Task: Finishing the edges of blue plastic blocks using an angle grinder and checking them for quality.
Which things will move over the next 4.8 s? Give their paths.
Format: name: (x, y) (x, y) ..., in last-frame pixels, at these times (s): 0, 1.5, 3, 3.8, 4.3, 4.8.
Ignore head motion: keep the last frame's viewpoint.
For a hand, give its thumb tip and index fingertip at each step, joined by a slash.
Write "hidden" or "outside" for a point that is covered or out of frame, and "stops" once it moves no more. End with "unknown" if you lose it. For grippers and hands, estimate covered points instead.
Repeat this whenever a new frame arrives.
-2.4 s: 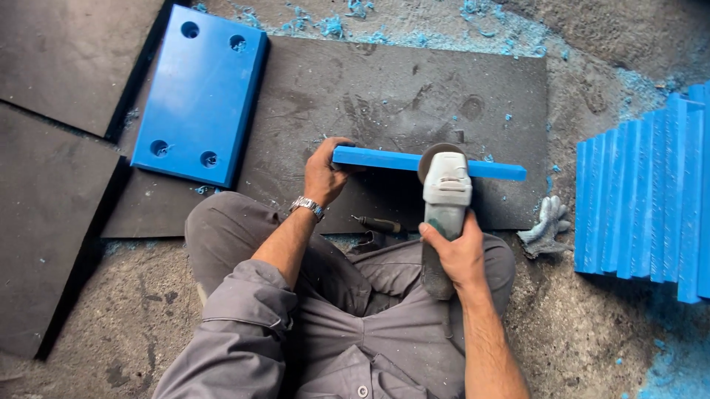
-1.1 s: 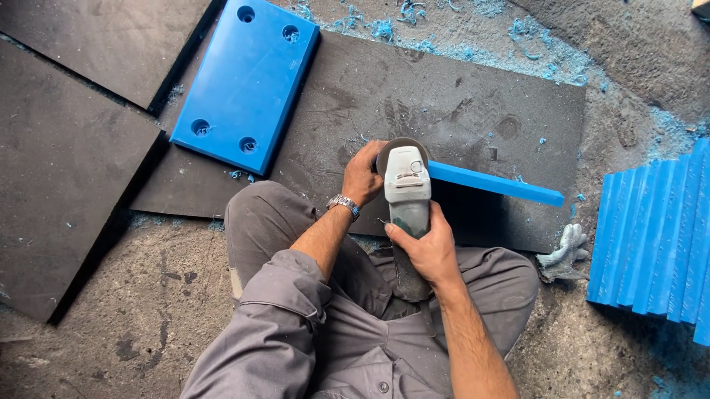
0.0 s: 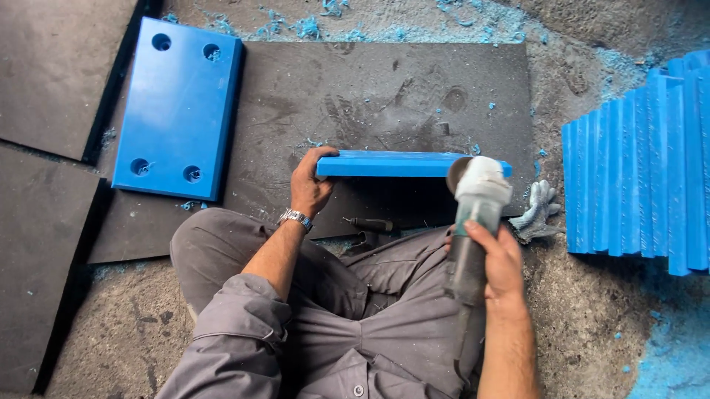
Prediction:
angle grinder: (475, 225) (523, 277) (529, 294) (546, 282) (546, 307) (597, 325)
blue plastic block with four holes: (413, 165) (432, 161) (417, 142) (426, 142) (368, 172) (375, 179)
left hand: (331, 175)/(333, 152) (390, 177)/(379, 147) (365, 159)/(363, 125) (378, 162)/(386, 131) (408, 182)/(413, 153) (399, 195)/(415, 161)
right hand: (469, 225)/(466, 216) (499, 284)/(493, 267) (530, 291)/(515, 278) (548, 288)/(541, 262) (553, 310)/(539, 288) (603, 351)/(583, 305)

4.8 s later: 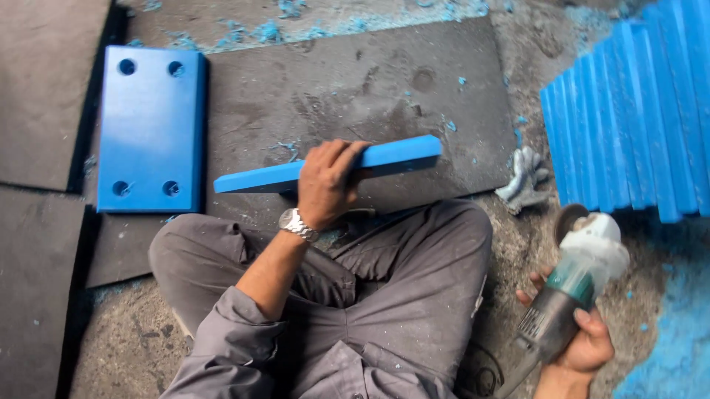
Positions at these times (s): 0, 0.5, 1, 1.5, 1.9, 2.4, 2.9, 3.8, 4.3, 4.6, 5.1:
angle grinder: (571, 283) (544, 289) (533, 282) (545, 290) (540, 267) (540, 267) (540, 267) (540, 267) (540, 267) hidden hidden
blue plastic block with four holes: (330, 165) (361, 165) (351, 165) (358, 161) (356, 164) (343, 165) (342, 164) (344, 163) (344, 162) (343, 172) (340, 168)
small hand deburring tool: (353, 214) (353, 214) (353, 214) (353, 214) (353, 214) (353, 235) (418, 183) (420, 179) (421, 177) (418, 150) (414, 145)
left hand: (358, 179)/(365, 142) (369, 157)/(370, 134) (395, 161)/(399, 136) (363, 173)/(364, 151) (334, 182)/(346, 160) (342, 193)/(355, 166) (354, 210)/(360, 174) stops
right hand: (580, 308)/(561, 265) (506, 306)/(554, 292) (500, 304)/(528, 282) (497, 298)/(527, 290) (381, 239)/(383, 225) (364, 245)/(365, 233) (418, 187)/(423, 180) (402, 194)/(413, 197) (425, 181)/(439, 176) (412, 154)/(420, 148) (410, 148)/(419, 147)

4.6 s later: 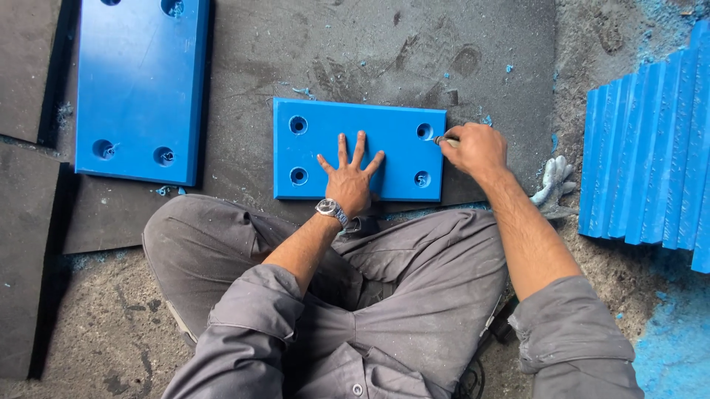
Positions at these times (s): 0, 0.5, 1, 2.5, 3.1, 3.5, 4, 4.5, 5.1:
blue plastic block with four holes: (359, 151) (356, 146) (355, 143) (353, 136) (360, 144) (372, 133) (366, 127) (364, 125) (370, 125)
small hand deburring tool: (448, 141) (442, 131) hidden hidden (299, 133) (288, 162) (302, 171) (374, 150) (451, 128)
left hand: (366, 194)/(383, 152) (365, 198)/(381, 150) (368, 194)/(381, 147) (374, 169)/(370, 145) (374, 177)/(373, 145) (392, 178)/(391, 163) (387, 177)/(382, 158) (388, 166)/(379, 145) (317, 143)/(296, 135)
right hand: (440, 143)/(448, 136) (437, 134)/(446, 134) (425, 124)/(437, 112) (300, 132)/(300, 127) (309, 136)/(323, 127) (307, 164)/(316, 155) (318, 175)/(332, 173) (306, 151)/(310, 142) (443, 135)/(458, 140)

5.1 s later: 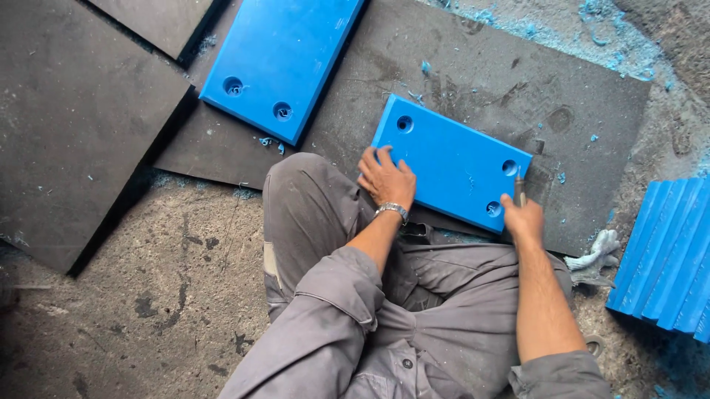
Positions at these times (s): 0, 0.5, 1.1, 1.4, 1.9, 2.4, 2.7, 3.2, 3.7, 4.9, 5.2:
blue plastic block with four holes: (448, 164) (437, 172) (386, 113) (293, 79) (270, 45) (278, 40) (287, 42) (271, 35) (316, 44) (378, 89) (378, 89)
small hand deburring tool: (519, 193) (496, 203) (466, 160) (424, 132) (422, 193) (415, 189) (416, 195) (410, 197) (406, 224) (423, 242) (423, 242)
left hand: (401, 162)/(386, 147) (377, 146)/(350, 149) (328, 58)/(309, 87) (215, 97)/(226, 126) (248, 108)/(239, 132) (276, 115)/(250, 131) (275, 112)/(242, 123) (259, 106)/(244, 124) (287, 103)/(253, 104) (506, 153)/(491, 148) (533, 229)/(524, 213)
right hand: (503, 197)/(514, 205) (477, 210)/(497, 219) (446, 168)/(460, 178) (413, 132)/(412, 142) (411, 195)/(410, 204) (406, 192)/(408, 198) (408, 197)/(409, 205) (410, 202)/(417, 201) (405, 240)/(412, 231) (445, 314)/(440, 294) outside

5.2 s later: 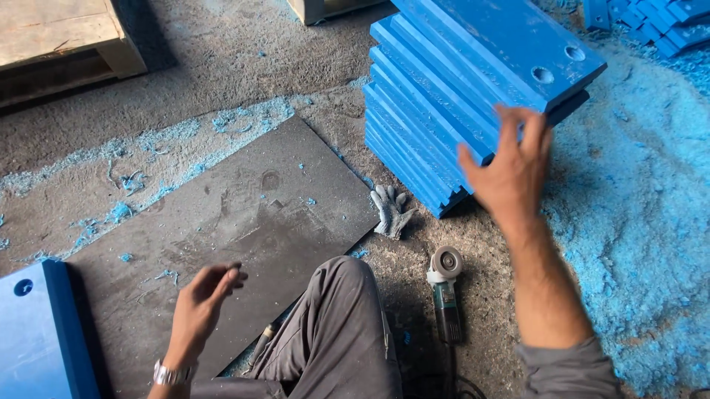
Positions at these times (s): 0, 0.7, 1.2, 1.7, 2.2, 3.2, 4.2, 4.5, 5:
angle grinder: (445, 293) (445, 293) (445, 293) (445, 293) (462, 294) (357, 240) (327, 244) (325, 245) (292, 265)
blue plastic block with four holes: (505, 42) (501, 66) (303, 248) (218, 284) (215, 272) (215, 275) (213, 271) (212, 272) (209, 276)
left hand: (235, 273)/(239, 265) (329, 296)/(324, 289) (289, 253)/(289, 231) (225, 295)/(212, 286) (223, 285)/(208, 274) (224, 284)/(208, 278) (222, 282)/(208, 275) (221, 282)/(208, 275) (220, 284)/(204, 263)
right hand: (459, 153)/(494, 113) (494, 132)/(507, 91) (414, 276)/(381, 239) (318, 259)/(308, 237) (454, 321)/(486, 319) (369, 262)/(362, 246) (325, 261)/(334, 245) (324, 263)/(334, 246) (296, 284)/(308, 259)

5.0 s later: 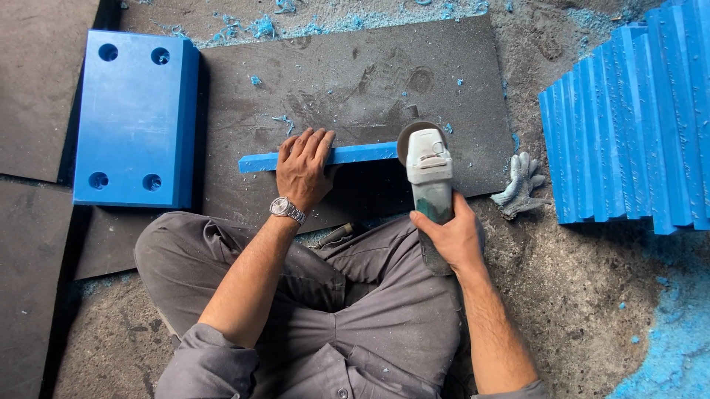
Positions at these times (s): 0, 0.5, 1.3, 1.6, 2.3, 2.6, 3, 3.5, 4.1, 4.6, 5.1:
angle grinder: (430, 196) (429, 200) (387, 197) (452, 197) (354, 204) (366, 199) (321, 203) (281, 203) (275, 203) (294, 205) (254, 227)
blue plastic block with four holes: (338, 155) (341, 154) (340, 151) (358, 152) (341, 153) (338, 154) (346, 151) (347, 148) (349, 148) (350, 149) (355, 155)
left hand: (331, 163)/(330, 132) (332, 162)/(328, 127) (299, 168)/(279, 129) (303, 170)/(284, 130) (295, 172)/(280, 130) (290, 167)/(270, 132) (277, 172)/(263, 139) (275, 171)/(249, 135) (272, 171)/(255, 141) (274, 171)/(257, 143) (284, 167)/(264, 149)
right hand: (416, 214)/(437, 193) (412, 216)/(434, 200) (373, 214)/(392, 197) (438, 200)/(453, 193) (348, 222)/(369, 203) (355, 217)/(374, 201) (325, 224)/(344, 203) (296, 226)/(317, 196) (290, 224)/(311, 193) (306, 229)/(327, 199) (275, 242)/(288, 212)

